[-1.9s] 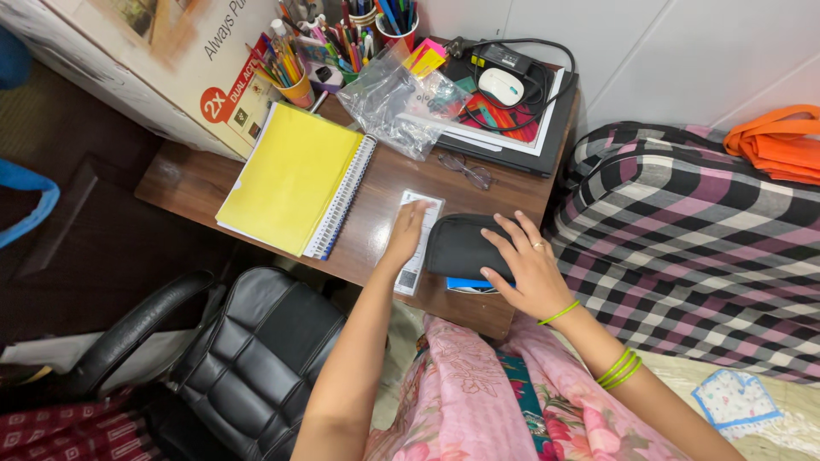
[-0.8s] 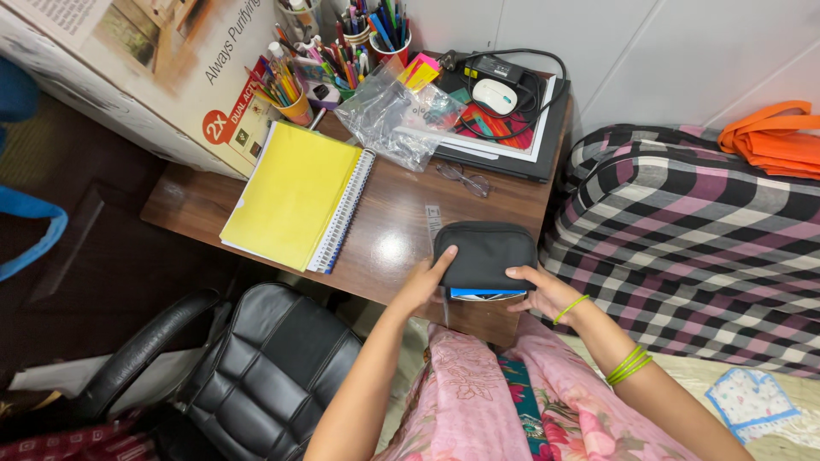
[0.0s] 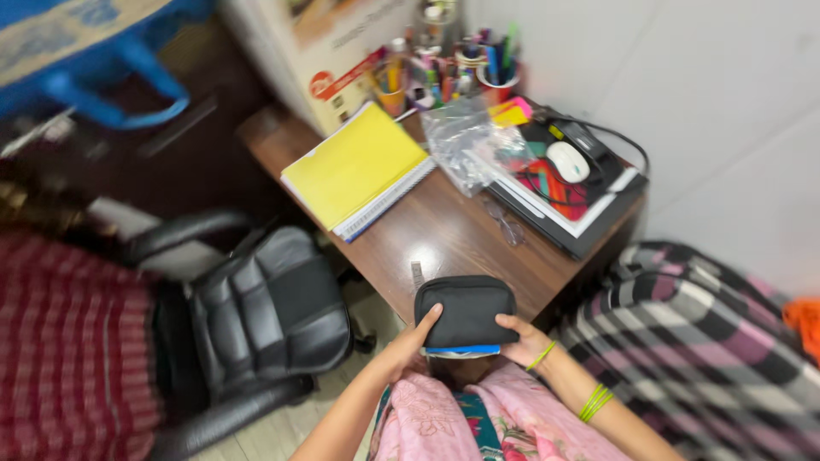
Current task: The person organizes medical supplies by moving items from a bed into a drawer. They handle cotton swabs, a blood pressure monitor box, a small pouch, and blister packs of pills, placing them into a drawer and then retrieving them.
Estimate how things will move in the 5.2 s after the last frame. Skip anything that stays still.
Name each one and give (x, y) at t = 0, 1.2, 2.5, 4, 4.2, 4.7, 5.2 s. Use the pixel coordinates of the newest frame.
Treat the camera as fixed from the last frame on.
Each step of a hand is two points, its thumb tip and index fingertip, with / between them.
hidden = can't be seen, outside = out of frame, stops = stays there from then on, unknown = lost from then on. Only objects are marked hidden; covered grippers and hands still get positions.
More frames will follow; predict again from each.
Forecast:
black zippered pouch: (465, 311) outside outside outside outside stops
blue AccuSure box: (463, 350) outside outside outside stops
printed instruction leaflet: (418, 279) outside outside outside outside outside outside
left hand: (436, 307)/(436, 323) outside outside outside outside outside outside
right hand: (501, 320)/(479, 313) outside outside outside outside outside outside

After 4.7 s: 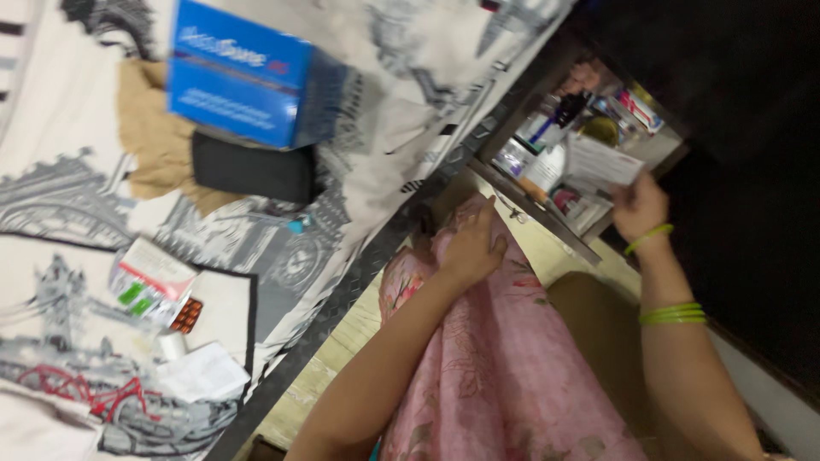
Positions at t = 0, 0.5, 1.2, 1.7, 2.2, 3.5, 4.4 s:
blue AccuSure box: (250, 77) (250, 77) (250, 77) (250, 77) (250, 77) (375, 173) (574, 177)
printed instruction leaflet: (602, 166) (521, 176) (521, 176) (511, 175) (501, 182) hidden hidden
left hand: (504, 240)/(490, 194) (513, 222)/(506, 181) (505, 209)/(501, 166) (501, 206)/(497, 171) (496, 210)/(495, 173) (410, 225)/(319, 152) (562, 251)/(570, 180)
right hand: (615, 187)/(621, 168) (555, 192)/(541, 171) (546, 197)/(542, 182) (537, 201)/(524, 177) (515, 189)/(514, 183) (474, 187)/(470, 166) (594, 168)/(578, 172)

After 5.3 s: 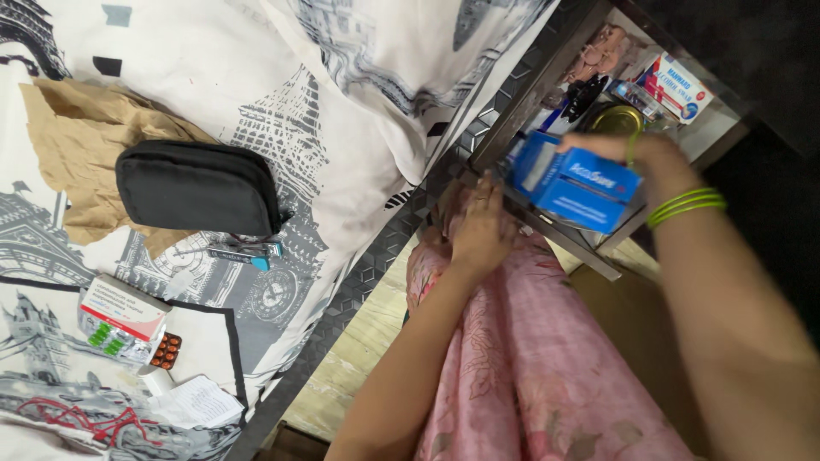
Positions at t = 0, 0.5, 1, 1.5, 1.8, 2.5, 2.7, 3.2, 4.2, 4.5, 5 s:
blue AccuSure box: (574, 183) (607, 190) (594, 180) (568, 184) (558, 192) (561, 193) (562, 194) (562, 192) (575, 188) (576, 188) (594, 203)
clear bottle with black cap: (605, 169) (605, 169) (605, 169) (605, 169) (605, 169) (597, 172) (599, 175) (624, 182) hidden hidden hidden
left hand: (511, 224)/(496, 181) (525, 212)/(525, 175) (530, 236)/(531, 198) (554, 234)/(600, 167) (558, 261)/(552, 158) (563, 260)/(549, 161) (561, 260)/(549, 162) (559, 259)/(552, 162) (563, 251)/(567, 147) (567, 248)/(568, 146) (575, 199)/(634, 172)
right hand: (560, 149)/(566, 160) (581, 160)/(590, 160) (609, 142)/(603, 154) (609, 155)/(571, 177) (618, 183)/(632, 157) (595, 206)/(590, 187) (590, 207)/(591, 190) (635, 210)/(635, 191) (727, 202)/(733, 188) (659, 183)/(665, 176) (552, 189)/(555, 179)

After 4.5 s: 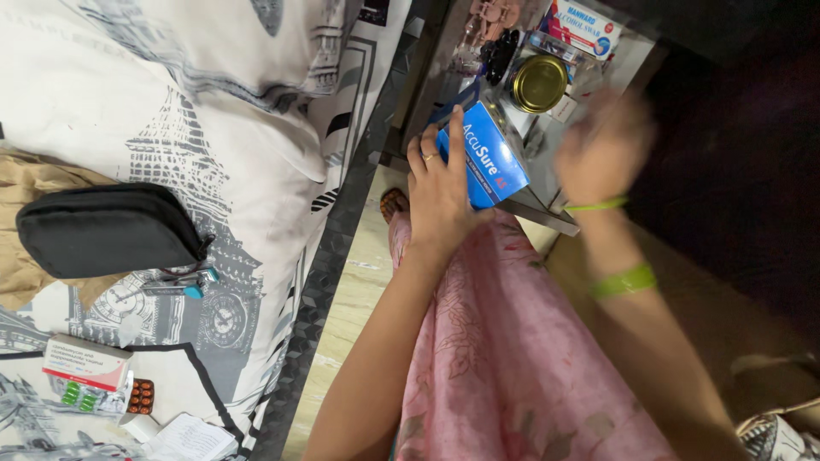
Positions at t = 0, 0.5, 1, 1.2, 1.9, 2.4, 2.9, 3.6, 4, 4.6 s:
blue AccuSure box: (483, 150) (506, 161) (548, 161) (570, 159) (538, 158) (522, 156) (518, 154) (533, 163) stops
small white bottle: hidden hidden (633, 128) (646, 138) (607, 155) (558, 126) (545, 123) (570, 112) hidden hidden
left hand: (491, 213)/(452, 108) (488, 162)/(532, 120) (505, 199)/(588, 123) (529, 201)/(597, 114) (533, 200)/(530, 115) (522, 164)/(517, 124) (519, 162)/(519, 127) (516, 188)/(504, 145) (497, 192)/(493, 151) (463, 186)/(460, 152)
right hand: (578, 127)/(583, 118) (496, 158)/(499, 147) (629, 133)/(647, 138) (643, 143)/(661, 149) (609, 158)/(620, 161) (556, 135)/(564, 131) (540, 137)/(555, 128) (583, 129)/(587, 124) (578, 109)/(579, 111) (563, 109)/(573, 81)

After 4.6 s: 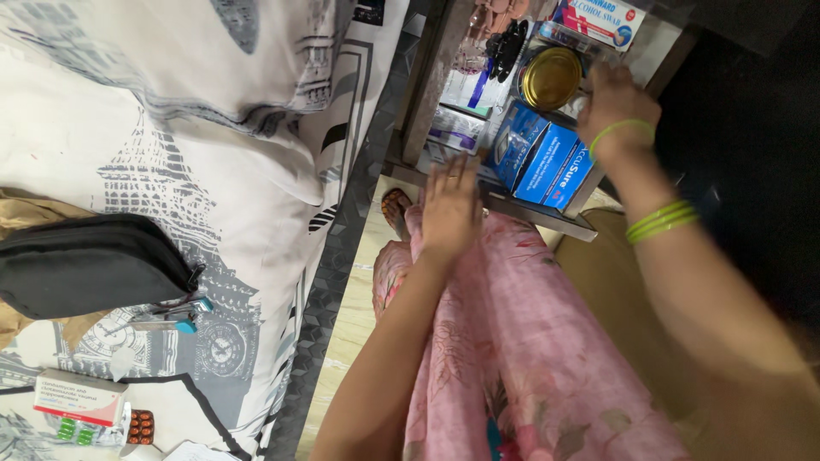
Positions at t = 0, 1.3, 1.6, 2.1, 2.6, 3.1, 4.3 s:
black zippered pouch: (92, 265) (72, 270) (369, 233) (476, 141) (462, 143) (461, 127) (465, 129)
metal nail clippers with teal tips: (172, 316) (172, 316) (130, 336) (213, 198) (247, 160) (259, 151) hidden
left hand: (477, 193)/(473, 156) (152, 311)/(101, 339) (156, 327)/(85, 337) (238, 199)/(157, 173) (268, 168)/(215, 127) (275, 153)/(236, 122) (400, 184)/(387, 147)
right hand: (584, 104)/(596, 74) (127, 272)/(117, 233) (445, 217)/(419, 176) (492, 134)/(496, 111) (478, 150)/(482, 125) (460, 165)/(454, 163) (469, 159)/(451, 139)

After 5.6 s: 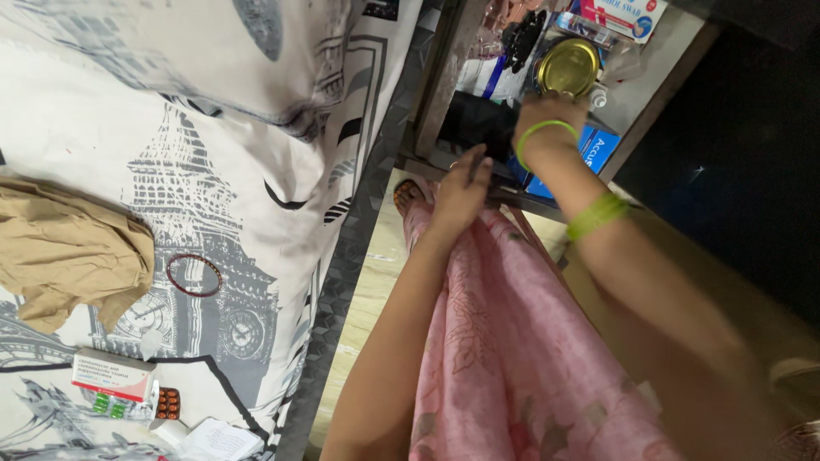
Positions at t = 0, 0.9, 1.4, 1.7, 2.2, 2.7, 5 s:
metal nail clippers with teal tips: hidden (598, 50) (589, 35) (584, 46) (572, 48) hidden hidden
left hand: (486, 161)/(480, 145) (469, 162)/(468, 147) (467, 160)/(466, 144) (489, 155)/(484, 135) (517, 147)/(511, 127) (560, 149)/(550, 101) (522, 189)/(515, 170)
right hand: (526, 122)/(538, 105) (585, 60)/(593, 44) (574, 45)/(571, 27) (576, 57)/(585, 24) (574, 60)/(563, 26) (545, 63)/(571, 31) outside

